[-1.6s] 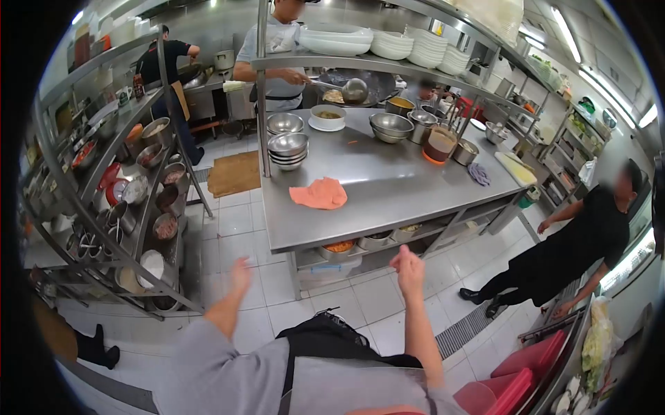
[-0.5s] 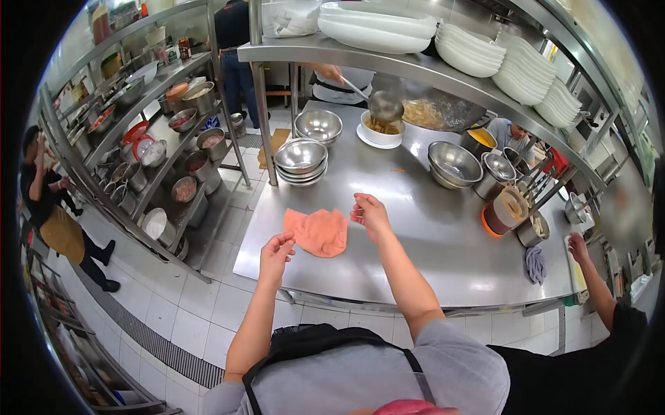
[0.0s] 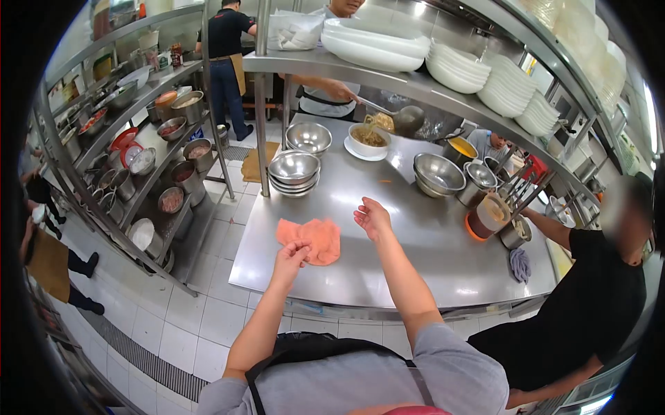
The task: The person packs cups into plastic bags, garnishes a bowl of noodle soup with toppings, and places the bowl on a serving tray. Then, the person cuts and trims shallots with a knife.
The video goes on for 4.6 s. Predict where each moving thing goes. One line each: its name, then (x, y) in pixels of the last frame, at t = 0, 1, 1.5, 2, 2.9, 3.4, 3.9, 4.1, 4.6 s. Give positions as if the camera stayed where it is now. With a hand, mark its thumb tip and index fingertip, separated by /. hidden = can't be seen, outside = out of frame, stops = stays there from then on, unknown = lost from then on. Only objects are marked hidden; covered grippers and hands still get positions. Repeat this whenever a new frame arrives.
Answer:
left hand: (307, 245)/(308, 240) (279, 253)/(280, 248) (268, 257)/(269, 252) (293, 245)/(292, 239) (298, 258)/(298, 254) (292, 261)/(291, 257) (284, 262)/(283, 259) (282, 263)/(280, 260) (275, 269)/(274, 265)
right hand: (365, 198)/(362, 196) (371, 170)/(370, 173) (361, 167)/(358, 169) (356, 172)/(355, 173) (370, 178)/(368, 180) (369, 160)/(367, 165) (366, 153)/(365, 156) stops

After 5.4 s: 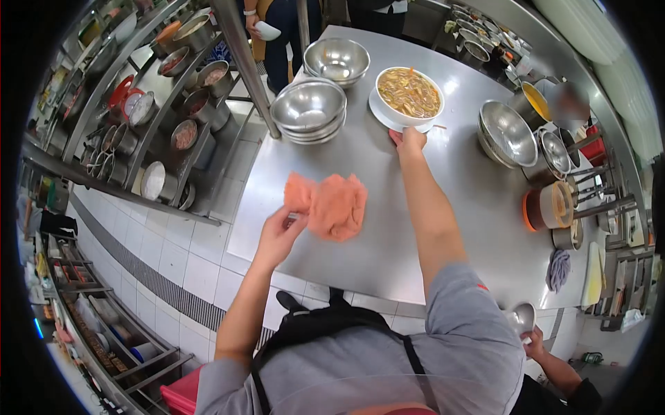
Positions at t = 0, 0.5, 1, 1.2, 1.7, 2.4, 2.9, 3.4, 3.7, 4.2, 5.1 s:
white bowl of noodle soup: (409, 95) (412, 172) (411, 185) (405, 182) (412, 203) (354, 202) (87, 373) hidden hidden (97, 392) (97, 392)
small white underplate: (400, 115) (398, 197) (399, 215) (395, 223) (406, 246) (252, 319) (127, 352) (100, 378) (106, 371) (115, 380) (115, 380)
left hand: (303, 218)/(307, 208) (357, 145)/(356, 148) (368, 146)/(371, 169) (362, 146)/(376, 165) (351, 230)/(366, 203) (358, 275)/(333, 239) unknown
right hand: (407, 124)/(413, 121) (430, 202)/(429, 200) (456, 180)/(442, 180) (458, 171)/(444, 173) (458, 158)/(433, 170) (335, 131)/(319, 155) unknown

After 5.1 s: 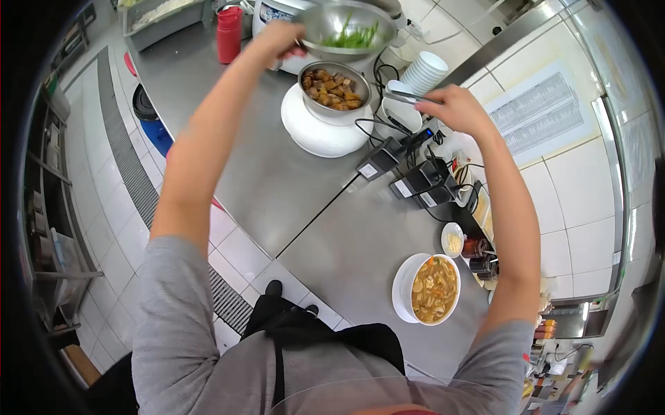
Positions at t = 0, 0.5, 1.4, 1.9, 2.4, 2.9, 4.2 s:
white bowl of noodle soup: (434, 289) (434, 289) (434, 289) (434, 289) (434, 289) (433, 293) (471, 310)
small white underplate: (407, 289) (407, 289) (407, 289) (407, 289) (407, 289) (393, 307) (444, 322)
steel bowl of green chilies: (346, 30) (200, 61) (315, 59) (353, 77) stops
small metal tongs: (412, 96) (346, 88) (466, 293) (503, 229) (483, 213) (485, 228) (485, 228)
left hand: (304, 29)/(305, 38) (159, 78)/(164, 83) (280, 45)/(280, 53) (323, 66)/(319, 72) (300, 99)/(302, 88) (397, 282)/(397, 273) (445, 314)/(443, 302)
right hand: (419, 105)/(429, 102) (355, 91)/(369, 87) (471, 302)/(480, 292) (500, 227)/(509, 225) (486, 220)/(493, 209) (506, 260)/(507, 261) (499, 256)/(496, 251)

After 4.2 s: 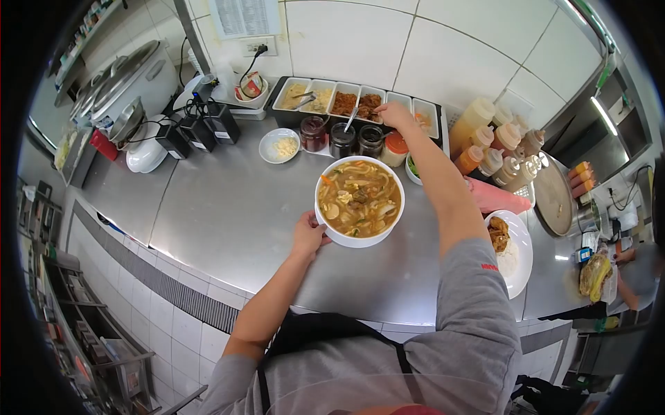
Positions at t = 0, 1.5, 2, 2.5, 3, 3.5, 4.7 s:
small metal spoon: (375, 111) (391, 89) (402, 117) (402, 120) (413, 121) (379, 175) hidden
left hand: (325, 222)/(319, 210) (329, 221)/(323, 208) (329, 221)/(324, 208) (329, 221)/(323, 209) (328, 221)/(323, 208) (329, 221)/(323, 208) (314, 175)/(321, 186)
right hand: (380, 111)/(373, 110) (403, 94)/(402, 92) (403, 123)/(409, 121) (408, 122)/(403, 122) (420, 124)/(412, 116) (403, 179)/(390, 169) (418, 207)/(405, 209)

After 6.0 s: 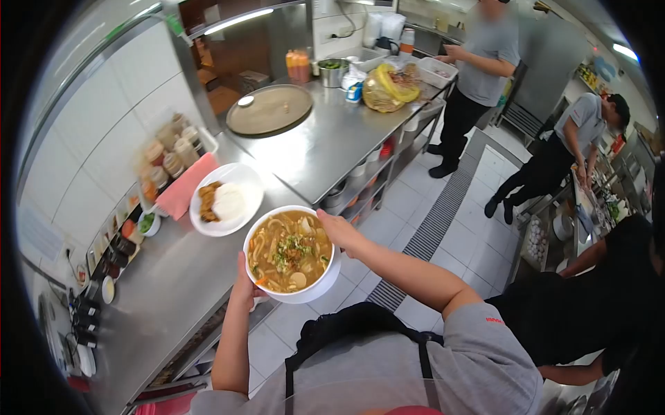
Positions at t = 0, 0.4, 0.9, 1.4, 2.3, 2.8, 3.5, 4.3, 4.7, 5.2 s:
white bowl of noodle soup: (291, 251) (336, 161) (296, 104) (258, 113) stops
small white underplate: (303, 292) (345, 200) (311, 129) (272, 131) (265, 132) stops
white plate of rice and chicken: (226, 199) (226, 199) (226, 199) (226, 199) (226, 199) (226, 199) (226, 199) (242, 204) (299, 171) (327, 128)
wooden clothespin: (287, 106) (287, 106) (287, 106) (287, 106) (263, 115) (170, 184) (160, 218) stops
left hand: (239, 249)/(265, 257) (296, 145)/(314, 160) (267, 98)/(278, 114) (236, 111)/(244, 124) (223, 163)/(224, 164) (214, 265)/(212, 265) (209, 263)/(207, 263) (213, 259)/(209, 259) (214, 261)/(210, 262) (227, 239)/(225, 240)
right hand: (320, 207)/(312, 219) (360, 125)/(355, 138) (310, 78)/(308, 90) (264, 88)/(262, 99) (270, 114)/(270, 111) (167, 180)/(166, 175) (179, 198)/(181, 194) (268, 189)/(266, 192) (325, 164)/(323, 167) (350, 128)/(347, 130)

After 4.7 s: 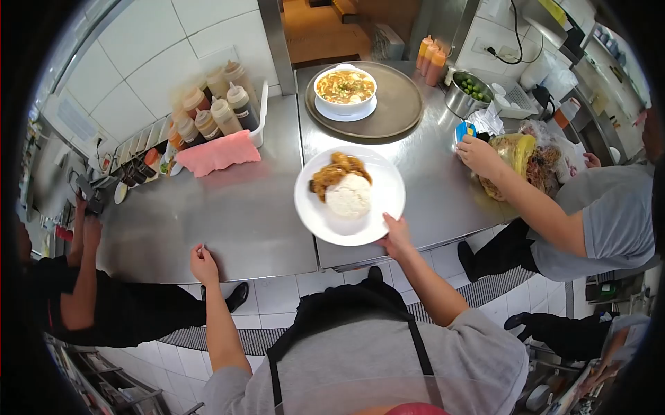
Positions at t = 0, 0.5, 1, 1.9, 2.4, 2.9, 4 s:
white plate of rice and chicken: (349, 195) (420, 155) (420, 94) (410, 90) stops
white paper order ticket: hidden hidden hidden hidden outside outside (145, 31)
left hand: (203, 245)/(200, 243) (227, 230)/(225, 228) (280, 217)/(275, 217) (279, 217)/(274, 216) (277, 223)/(270, 219) (185, 234)/(183, 232) (189, 234)/(186, 231)
right hand: (383, 211)/(381, 209) (446, 176)/(442, 173) (436, 110)/(437, 107) (422, 112)/(420, 121) (261, 51)/(255, 46) outside (152, 19)/(155, 12)

